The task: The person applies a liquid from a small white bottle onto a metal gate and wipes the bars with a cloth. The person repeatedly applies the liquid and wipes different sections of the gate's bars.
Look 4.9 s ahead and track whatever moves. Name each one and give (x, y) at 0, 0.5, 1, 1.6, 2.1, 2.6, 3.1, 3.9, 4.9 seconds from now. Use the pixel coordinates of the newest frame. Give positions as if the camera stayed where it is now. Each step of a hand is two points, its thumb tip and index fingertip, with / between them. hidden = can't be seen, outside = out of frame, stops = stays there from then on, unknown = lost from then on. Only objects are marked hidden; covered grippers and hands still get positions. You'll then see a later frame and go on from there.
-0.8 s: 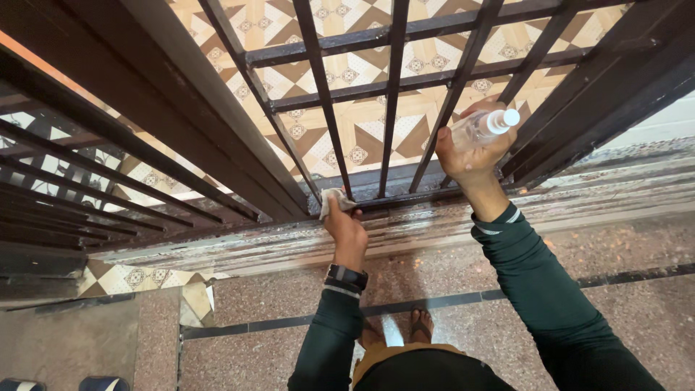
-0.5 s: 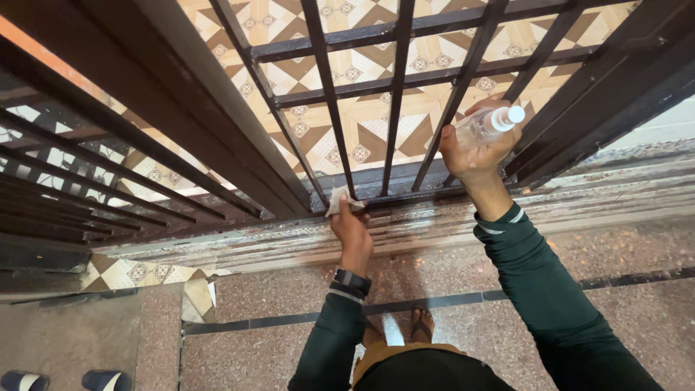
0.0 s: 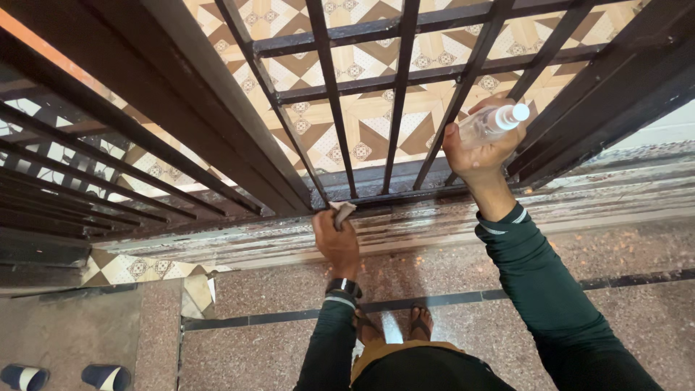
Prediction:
small clear spray bottle with white cap: (491, 123) (485, 124) (482, 123) (482, 125) (483, 127) (486, 123) (490, 121) (401, 223) (351, 161)
small off-white wiping cloth: (342, 212) (367, 188) (391, 189) (345, 190) (398, 187) (356, 189) (354, 203) (366, 200) (379, 202)
left hand: (340, 214)/(333, 209) (385, 211)/(381, 193) (404, 210)/(398, 192) (363, 218)/(349, 187) (409, 216)/(405, 185) (372, 217)/(357, 194) (364, 225)/(351, 199) (368, 220)/(364, 210) (372, 161)/(366, 156)
right hand: (452, 123)/(480, 108) (443, 124)/(470, 112) (442, 123)/(466, 110) (441, 125)/(467, 110) (445, 124)/(468, 114) (444, 124)/(472, 111) (444, 123)/(470, 114) (390, 239)/(398, 221) (391, 202)/(399, 198)

